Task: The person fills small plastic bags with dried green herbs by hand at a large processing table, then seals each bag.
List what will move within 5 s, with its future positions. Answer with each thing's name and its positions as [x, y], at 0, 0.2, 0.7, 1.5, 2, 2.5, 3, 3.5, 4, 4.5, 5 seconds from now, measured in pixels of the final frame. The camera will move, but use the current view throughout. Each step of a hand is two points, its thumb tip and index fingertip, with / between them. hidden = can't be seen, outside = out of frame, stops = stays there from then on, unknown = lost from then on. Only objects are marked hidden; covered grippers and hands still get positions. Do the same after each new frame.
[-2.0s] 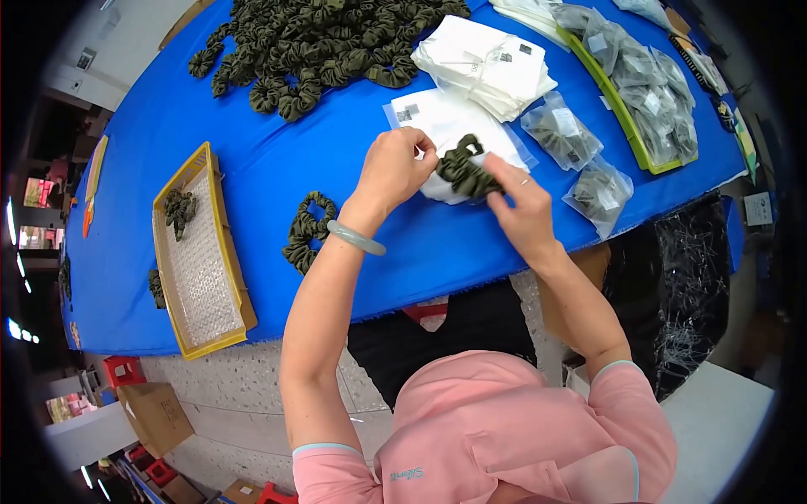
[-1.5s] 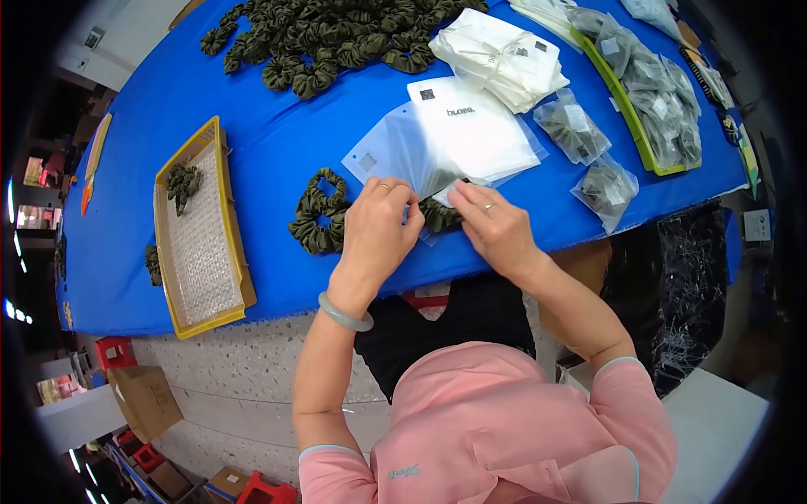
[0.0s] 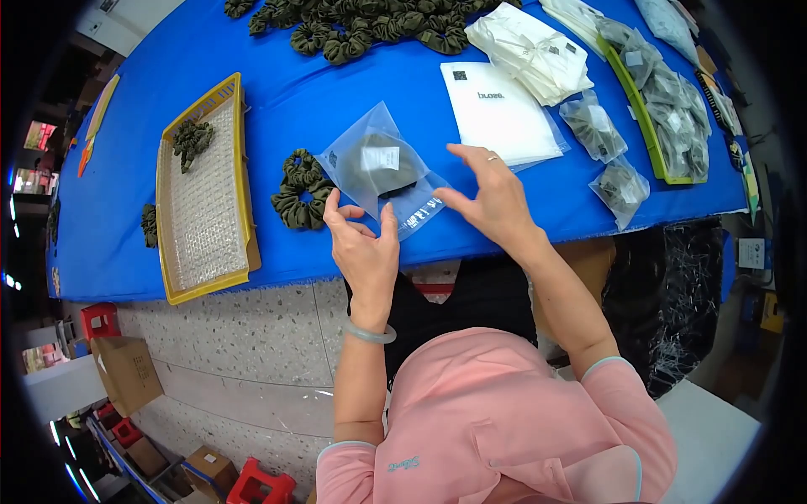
dark green scrunchie set: [382, 168] [381, 168] [414, 188] [420, 204] [438, 206] [440, 208] [446, 214] [577, 124] [628, 92] stops
frosted plastic bag: [378, 166] [376, 168] [412, 198] [422, 209] [439, 219] [434, 209] [440, 213] [585, 124] [628, 92] stops
small white sachet: [381, 157] [380, 158] [419, 181] [423, 192] [441, 198] [446, 204] [455, 211] [576, 126] [635, 97] stops
left hand: [379, 210]/[344, 193] [372, 216]/[335, 192] [410, 258]/[405, 253] [414, 259]/[428, 274] [390, 264]/[379, 253] [416, 253]/[415, 255] [414, 244]/[408, 251] [411, 236]/[396, 220] [430, 235]/[428, 226] [424, 227]/[425, 222] [438, 210]/[444, 199]
right hand: [445, 175]/[456, 156] [416, 168]/[425, 159] [462, 205]/[465, 203] [504, 252]/[505, 252] [631, 228]/[630, 217] [487, 216]/[489, 230] [487, 214]/[493, 215] [605, 146]/[600, 143] [566, 129]/[563, 125] [607, 97]/[605, 103] [641, 86]/[640, 92]

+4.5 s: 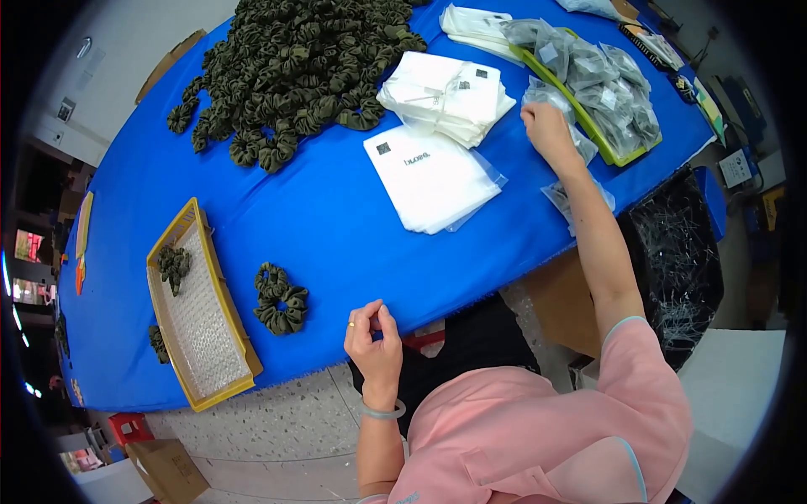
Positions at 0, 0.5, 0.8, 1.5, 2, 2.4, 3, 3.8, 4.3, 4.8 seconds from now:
small white sachet: hidden hidden hidden hidden hidden [375, 232] [255, 285] hidden hidden hidden
dark green scrunchie set: [280, 300] [280, 300] [280, 300] [280, 300] [280, 300] [280, 300] [280, 300] [272, 311] [473, 166] [481, 166]
left hand: [382, 310]/[382, 305] [393, 289]/[395, 279] [397, 289]/[399, 279] [431, 284]/[426, 263] [513, 241]/[510, 203] [389, 251]/[379, 232] [288, 361]/[271, 351] [285, 341]/[272, 330] [406, 209]/[406, 203] [416, 193]/[414, 196]
right hand: [528, 111]/[529, 116] [566, 75]/[567, 81] [541, 72]/[546, 83] [545, 202]/[547, 191] [559, 100]/[564, 100] [397, 219]/[392, 219] [270, 288]/[256, 278] [293, 324]/[268, 308] [489, 178]/[490, 153] [492, 187]/[498, 159]

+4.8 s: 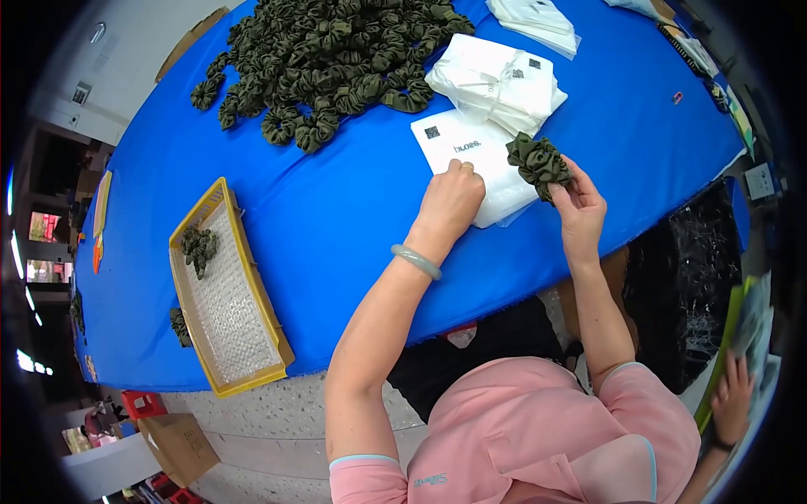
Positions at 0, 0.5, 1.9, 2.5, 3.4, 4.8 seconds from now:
small white sachet: hidden [492, 216] [327, 278] [386, 248] [395, 275] [415, 291]
dark green scrunchie set: [538, 164] [481, 219] [326, 285] [383, 254] [391, 274] [413, 277]
frosted plastic bag: [469, 157] [455, 154] [308, 276] [396, 255] [394, 277] [419, 276]
left hand: [468, 185]/[465, 187] [452, 189]/[451, 192] [349, 312]/[300, 302] [373, 297]/[340, 286] [404, 330]/[416, 346] [394, 327]/[400, 332]
right hand: [549, 187]/[557, 158] [515, 228]/[506, 203] [364, 288]/[342, 263] [432, 278]/[437, 271] [421, 341]/[424, 340] [456, 286]/[455, 288]

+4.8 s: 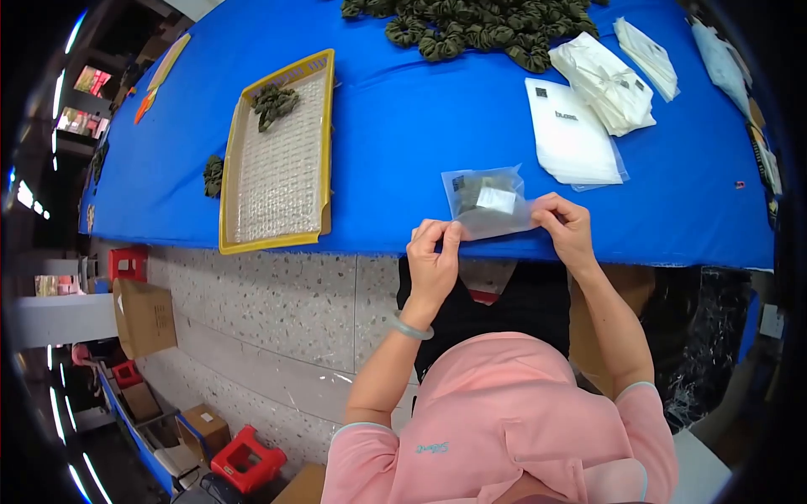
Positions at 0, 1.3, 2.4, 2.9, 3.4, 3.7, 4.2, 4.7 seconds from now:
dark green scrunchie set: [484, 199] [667, 177] hidden hidden hidden hidden hidden hidden
frosted plastic bag: [488, 203] [668, 179] hidden hidden hidden hidden hidden hidden
left hand: [459, 229]/[461, 237] [433, 201]/[426, 183] [384, 455]/[404, 453] [316, 485]/[329, 472] outside outside outside outside
right hand: [530, 214]/[528, 215] [682, 200]/[695, 193] [228, 461]/[230, 461] [208, 480]/[210, 478] outside outside outside outside

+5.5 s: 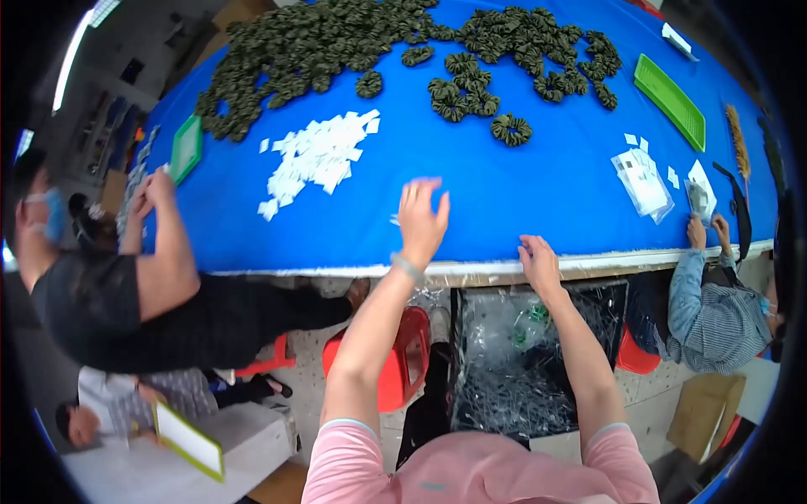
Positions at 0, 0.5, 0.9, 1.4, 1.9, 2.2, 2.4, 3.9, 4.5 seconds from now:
bunch of dark green scrunchies: [458, 100] [447, 100] [358, 231] [356, 247] [358, 246] [357, 245] [357, 245] [382, 429] outside
small white sachet: hidden hidden hidden hidden [381, 123] hidden hidden [516, 359] [364, 484]
left hand: [442, 199]/[439, 186] [442, 97]/[439, 84] [348, 237]/[339, 227] [345, 255]/[337, 246] [348, 254]/[335, 244] [348, 253]/[335, 243] [348, 253]/[335, 244] [368, 437]/[369, 432] outside
right hand: [518, 250]/[519, 240] [500, 231]/[502, 226] [381, 134]/[384, 121] [362, 133]/[368, 123] [371, 122]/[377, 120] [363, 125]/[370, 121] [367, 130]/[371, 123] [499, 391]/[497, 377] outside/[364, 502]

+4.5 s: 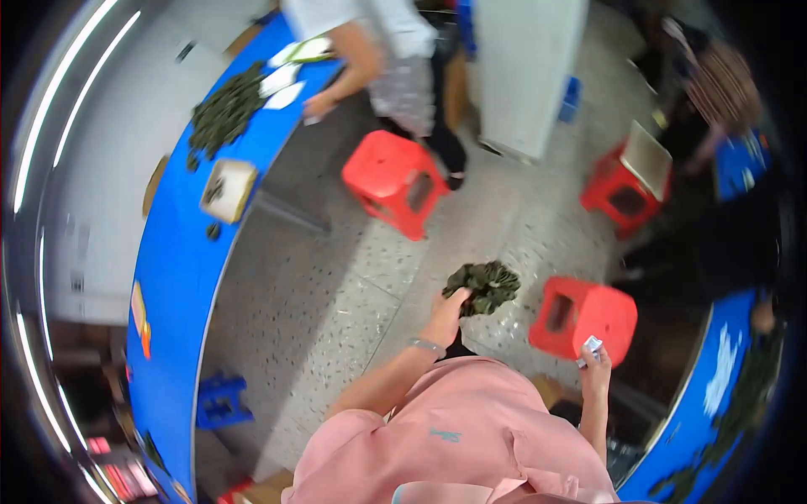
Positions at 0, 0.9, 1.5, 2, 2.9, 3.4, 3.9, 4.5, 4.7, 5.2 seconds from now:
bunch of dark green scrunchies: [482, 287] [259, 177] [241, 143] [249, 135] [261, 139] [250, 145] stops
small white sachet: [593, 344] [330, 100] [281, 116] [268, 124] stops
small white sachet: [583, 362] [328, 111] [278, 119] [274, 117] [288, 116] stops
thin dark green scrunchie: hidden hidden [217, 192] [217, 192] [217, 192] [217, 192] [217, 192] [212, 189] [228, 152] [271, 127]
left hand: [465, 292]/[471, 286] [239, 200]/[242, 196] [233, 149]/[235, 149] [246, 138]/[244, 140] [262, 145]/[254, 146] [252, 147]/[238, 153] [248, 151]/[246, 150] [219, 189]/[216, 192] [234, 153]/[230, 154] [276, 131]/[272, 129]
right hand: [579, 348]/[583, 340] [316, 119]/[317, 115] [267, 117]/[270, 116] [266, 105]/[271, 106] [265, 116]/[266, 119] [268, 105]/[267, 109] [288, 100]/[288, 104] [272, 126]/[266, 126] [272, 127]/[265, 127] [275, 120]/[268, 121]

